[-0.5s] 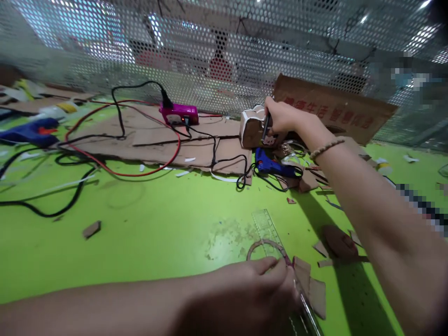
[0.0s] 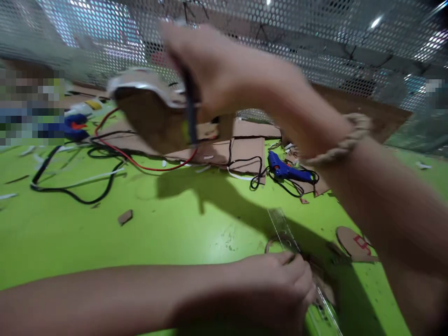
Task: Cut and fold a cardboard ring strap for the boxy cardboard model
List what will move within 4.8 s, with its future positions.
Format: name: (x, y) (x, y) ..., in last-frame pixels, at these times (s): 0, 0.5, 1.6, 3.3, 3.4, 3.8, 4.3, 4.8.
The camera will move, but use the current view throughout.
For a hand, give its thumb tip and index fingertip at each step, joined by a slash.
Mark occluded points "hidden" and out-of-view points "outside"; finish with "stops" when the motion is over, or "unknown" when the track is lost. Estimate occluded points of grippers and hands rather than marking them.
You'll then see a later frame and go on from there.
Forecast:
boxy cardboard model with white trim: (165, 114) (70, 188) hidden hidden hidden hidden hidden hidden
cardboard ring with tab: (300, 255) (302, 258) (295, 244) (296, 251) (297, 256) stops
clear plastic ruler: (302, 267) (308, 279) (298, 251) (293, 253) (297, 256) (295, 255) (295, 250) (292, 249)
black pen: (189, 98) (135, 175) (385, 265) hidden (361, 305) (359, 300) (360, 294) (358, 295)
right hand: (187, 107)/(171, 67) (110, 162)/(112, 161) (311, 243)/(342, 265) unknown

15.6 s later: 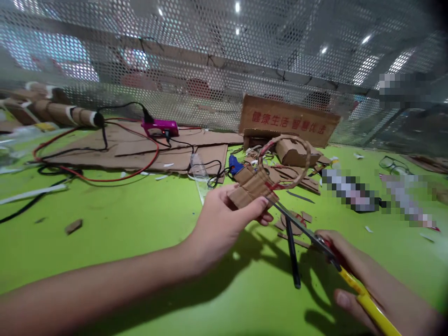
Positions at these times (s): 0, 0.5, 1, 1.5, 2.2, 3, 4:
cardboard ring with tab: (270, 177) (270, 184) (270, 184) (269, 185) (272, 189) (274, 192) (278, 198)
scissors with red and yellow handles: hidden (325, 262) (326, 264) (324, 264) (326, 268) (325, 270) (327, 274)
left hand: (273, 200)/(267, 201) (275, 211)/(275, 207) (274, 215)/(278, 209) (274, 215)/(279, 209) (276, 214)/(284, 217) (278, 226)/(282, 226) (284, 238)/(292, 235)

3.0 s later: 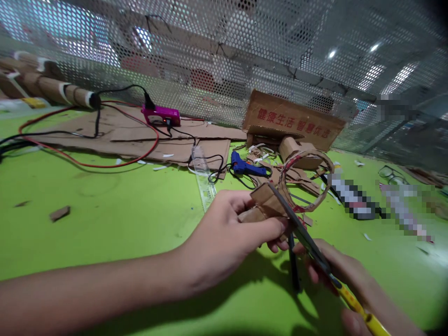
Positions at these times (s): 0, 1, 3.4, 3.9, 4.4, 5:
cardboard ring with tab: (287, 193) (292, 200) (274, 203) (276, 213) (280, 221) (278, 220)
scissors with red and yellow handles: (332, 278) (331, 281) hidden hidden (343, 279) (336, 278)
left hand: (289, 230)/(297, 231) (297, 244)/(309, 243) (275, 201)/(275, 211) (275, 205)/(273, 217) (278, 215)/(288, 222) (280, 218)/(285, 222)

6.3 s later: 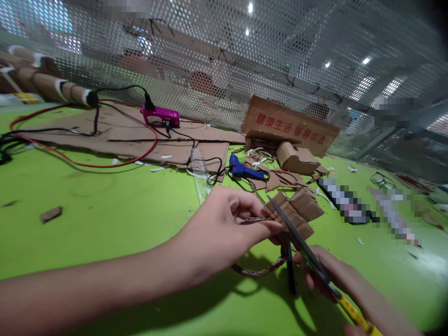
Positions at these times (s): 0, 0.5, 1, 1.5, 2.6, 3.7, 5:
cardboard ring with tab: (279, 232) (279, 233) (262, 188) (262, 206) (261, 225) (260, 232) (218, 254)
scissors with red and yellow handles: (329, 286) (329, 287) (340, 279) (333, 230) (341, 224) stops
left hand: (282, 234)/(290, 234) (281, 240)/(293, 236) (270, 190)/(259, 201) (277, 212)/(265, 186) (271, 225)/(264, 220) (269, 223)/(252, 233) (242, 242)/(230, 223)
right hand: (323, 311)/(292, 260) (315, 283)/(294, 270) (321, 268)/(301, 258) (329, 232)/(331, 220) (270, 220)/(264, 219) (271, 227)/(270, 236) unknown

